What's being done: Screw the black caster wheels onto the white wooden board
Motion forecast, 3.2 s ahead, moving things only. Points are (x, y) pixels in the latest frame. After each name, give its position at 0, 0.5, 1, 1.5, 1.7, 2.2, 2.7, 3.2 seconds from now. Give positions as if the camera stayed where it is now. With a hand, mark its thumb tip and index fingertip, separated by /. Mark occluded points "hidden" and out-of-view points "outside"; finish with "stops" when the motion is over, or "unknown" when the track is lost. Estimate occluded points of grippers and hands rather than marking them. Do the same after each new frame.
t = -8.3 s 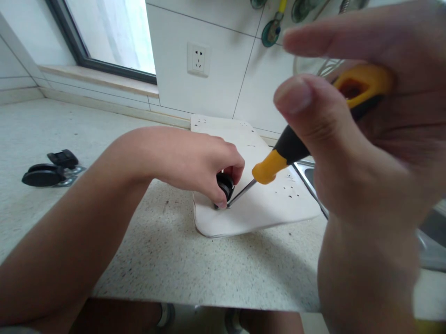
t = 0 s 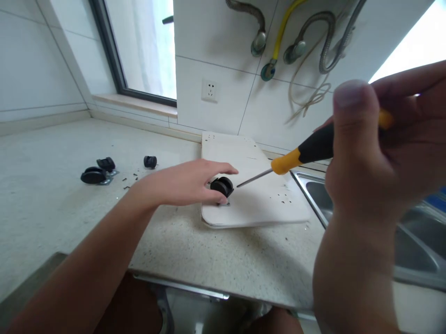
yellow and black screwdriver: (310, 151) (307, 195) (311, 198) (309, 200) (309, 202) (307, 203) (311, 190) hidden
black caster wheel: (222, 188) (227, 192) (227, 192) (227, 192) (227, 192) (234, 194) (229, 191) (227, 189)
left hand: (229, 198)/(238, 177) (145, 192)/(146, 191) (150, 183)/(149, 189) (240, 175)/(239, 180) (237, 175)/(234, 180) (244, 188)/(245, 191) (249, 183)/(249, 188) (254, 187)/(255, 194)
right hand: (345, 92)/(339, 106) (391, 160)/(342, 174) (379, 187)/(341, 192) (374, 188)/(340, 193) (373, 188)/(340, 193) (372, 188)/(343, 195) (378, 154)/(355, 169) unknown

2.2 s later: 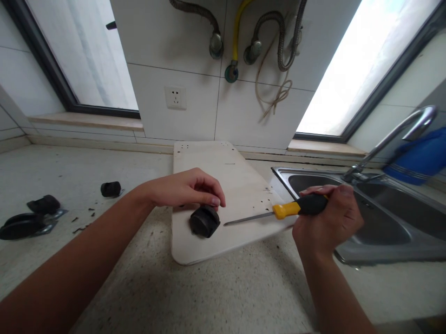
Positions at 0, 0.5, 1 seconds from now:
yellow and black screwdriver: (289, 209) (290, 198) hidden
white wooden board: (222, 196) (217, 193) (213, 194)
black caster wheel: (204, 222) (194, 224) (186, 227)
left hand: (221, 206)/(223, 209) (223, 201)/(225, 206) (227, 208)/(230, 215)
right hand: (348, 184)/(322, 195) (348, 152)/(329, 169) unknown

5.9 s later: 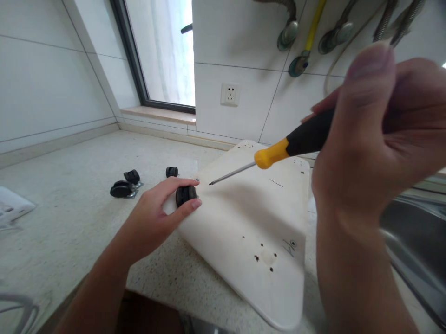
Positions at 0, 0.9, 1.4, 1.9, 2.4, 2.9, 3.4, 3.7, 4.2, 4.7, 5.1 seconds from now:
yellow and black screwdriver: hidden (294, 150) (398, 152) (267, 122) (251, 126) (241, 130) (233, 132) (229, 134) (211, 138) stops
white wooden board: (252, 218) (245, 217) (239, 230) (240, 242) (245, 238) stops
black caster wheel: (186, 196) (175, 188) (175, 188) (175, 188) (169, 180) (180, 175) (175, 174) (172, 174) (170, 175) stops
small black screw: hidden (223, 188) (250, 201) (188, 189) (194, 182) (193, 180) (189, 183) (186, 185) (178, 184) stops
left hand: (198, 199)/(198, 186) (244, 252)/(230, 237) (198, 256)/(200, 240) (173, 213)/(172, 213) (191, 165)/(199, 172) (185, 164)/(196, 163) (186, 170)/(197, 154) (186, 170)/(196, 163) (186, 163)/(189, 166) (190, 168)/(186, 168) (191, 170)/(184, 168)

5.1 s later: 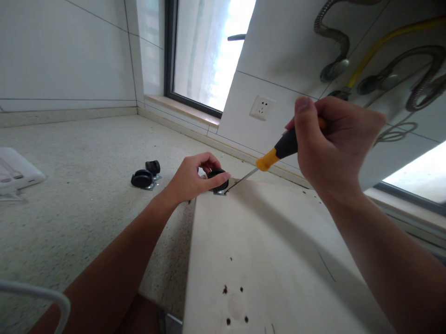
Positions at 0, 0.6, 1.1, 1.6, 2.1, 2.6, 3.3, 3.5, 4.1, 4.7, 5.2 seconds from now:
yellow and black screwdriver: (275, 154) (273, 156) (263, 152) (256, 150) (254, 151) (251, 151) (254, 155) (253, 155) (257, 158) (256, 157) (279, 155)
right hand: (301, 100)/(285, 129) (302, 100)/(285, 128) (276, 101)/(270, 126) (278, 117)/(265, 107) (267, 117)/(261, 100) (272, 119)/(268, 103) (271, 125)/(270, 103) (275, 124)/(267, 100) (274, 127)/(273, 110) (260, 134)/(276, 104) (320, 122)/(297, 128)

